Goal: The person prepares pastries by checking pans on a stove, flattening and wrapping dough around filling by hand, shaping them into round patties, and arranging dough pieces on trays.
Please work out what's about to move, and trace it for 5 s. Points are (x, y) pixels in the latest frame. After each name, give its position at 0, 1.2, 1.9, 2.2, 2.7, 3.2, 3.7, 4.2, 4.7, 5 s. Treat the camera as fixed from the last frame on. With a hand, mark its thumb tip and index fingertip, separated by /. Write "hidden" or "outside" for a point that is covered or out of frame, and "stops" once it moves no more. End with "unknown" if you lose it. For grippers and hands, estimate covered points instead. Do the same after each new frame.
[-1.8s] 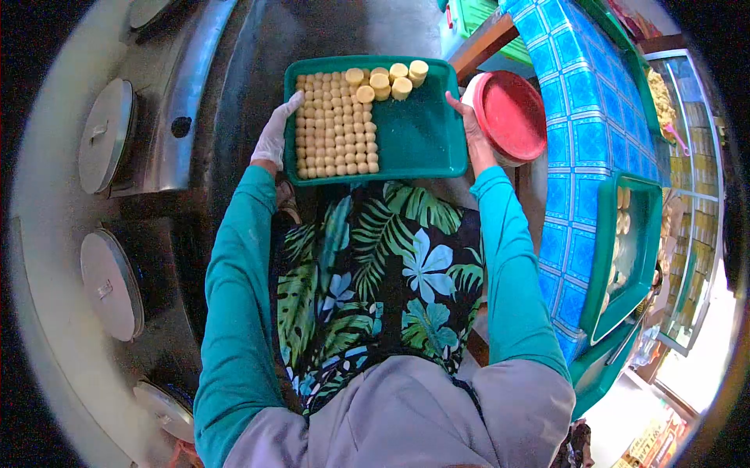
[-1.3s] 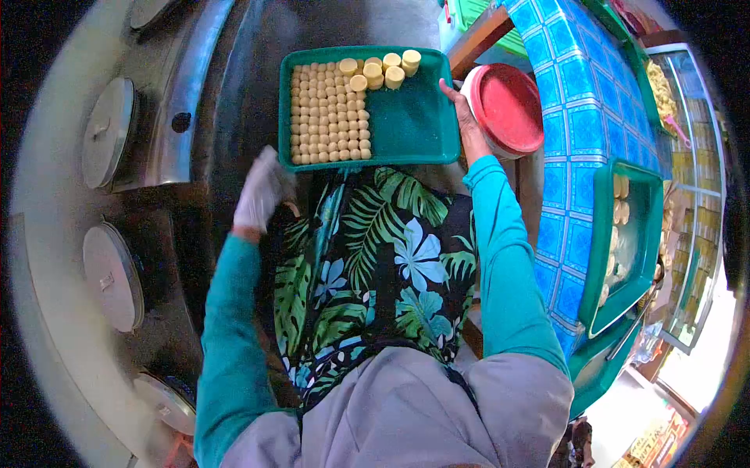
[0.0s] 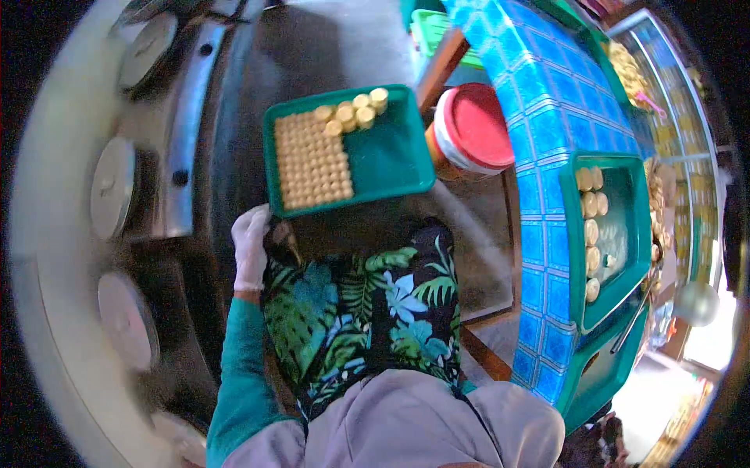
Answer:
green tray of round patties: (609, 238) (602, 226) (596, 115) stops
empty green tray: (609, 363) (609, 363) (609, 363) (590, 368) (596, 338) stops
long metal ladle: (635, 310) (635, 310) (635, 310) (635, 310) (635, 310) (635, 310) (635, 310) (659, 315) (676, 250) (666, 250)
left hand: (264, 213)/(271, 208) (569, 274)/(561, 248) (590, 219)/(579, 188) (566, 248)/(565, 232) (548, 272)/(552, 261) (600, 304)/(604, 284) (608, 318)/(614, 300) (394, 227)/(407, 210) (328, 216)/(344, 201) (320, 216)/(333, 202)
right hand: (445, 288)/(441, 290) (592, 314)/(611, 312) (607, 409)/(627, 405) (577, 419)/(582, 418) (585, 397)/(593, 391) (620, 403)/(627, 399) (639, 323)/(633, 309) (647, 325)/(645, 328) (661, 261)/(661, 265) (650, 255)/(655, 260)

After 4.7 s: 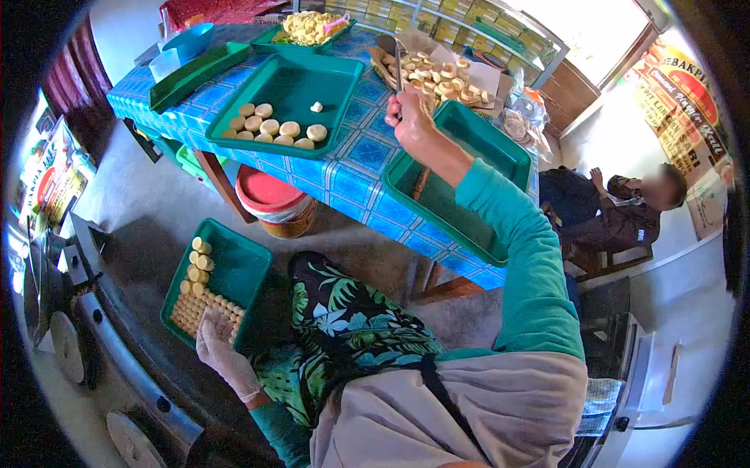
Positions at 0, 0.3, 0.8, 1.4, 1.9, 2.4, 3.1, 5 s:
long metal ladle: (397, 73) (391, 85) (385, 90) (385, 99) stops
left hand: (205, 323)/(211, 311) (207, 329)/(211, 318) (213, 332)/(218, 323) (207, 368)/(208, 340) (238, 340)/(257, 325) (235, 339)/(254, 324) (238, 350)/(255, 336) unknown
right hand: (396, 93)/(400, 93) (384, 105)/(390, 100) (375, 110)/(374, 113) (556, 204)/(543, 201) (560, 206)/(544, 206) (555, 203)/(541, 203) (543, 203)/(536, 202) unknown

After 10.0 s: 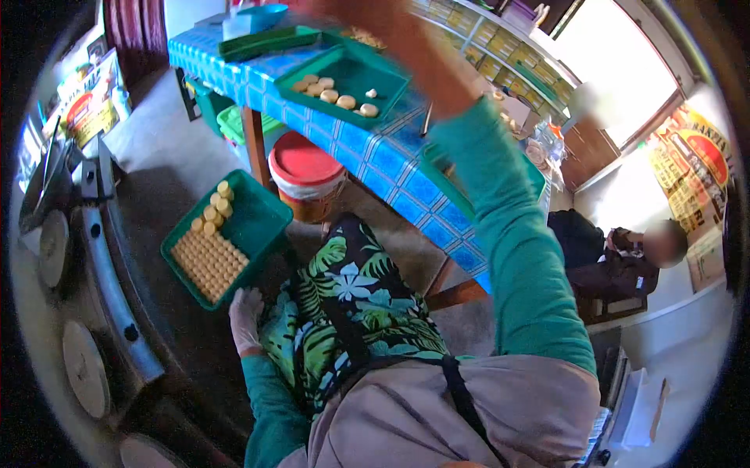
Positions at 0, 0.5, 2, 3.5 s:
green tray of filling balls and dough discs: (226, 239) (226, 239) (250, 262) (250, 265)
left hand: (239, 291)/(249, 286) (242, 292)/(250, 289) (245, 301)/(251, 288) (166, 334)/(174, 301)
right hand: outside outside (293, 274)/(293, 276) (240, 47)/(237, 36)

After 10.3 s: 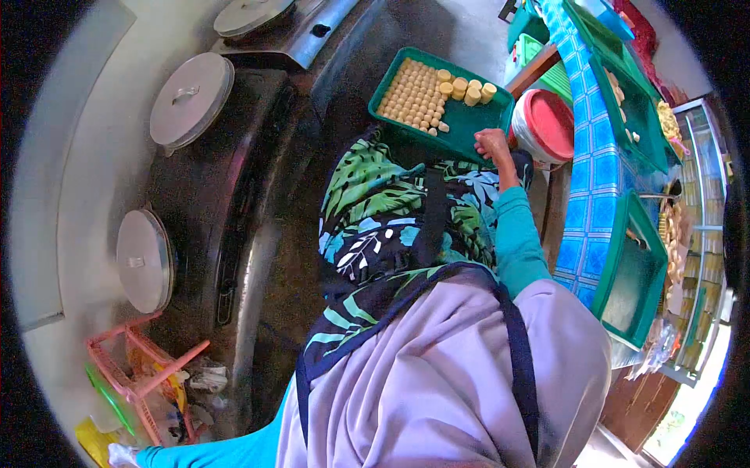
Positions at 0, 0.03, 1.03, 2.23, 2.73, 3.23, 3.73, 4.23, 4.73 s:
small clear plastic bottle: hidden hidden (453, 30) (380, 33) (384, 42) (399, 49) (386, 46) (413, 28) (386, 39)
stack of yellow dough discs: (445, 89) (445, 89) (445, 89) (445, 89) (445, 89) (441, 85) (500, 72) (484, 77) (489, 83)
left hand: (101, 440)/(100, 444) (100, 439)/(98, 443) (426, 40)/(421, 29) (389, 68)/(366, 46) (389, 71)/(370, 49) (393, 73)/(376, 50) (386, 69)/(365, 48) (405, 73)/(397, 42) (398, 84)/(405, 70)
right hand: (474, 133)/(473, 135) (474, 133)/(473, 135) (403, 94)/(422, 68) (442, 77)/(443, 70) (441, 74)/(443, 70) (441, 93)/(437, 86) (493, 71)/(490, 59) (471, 69)/(467, 62) (423, 81)/(410, 84)

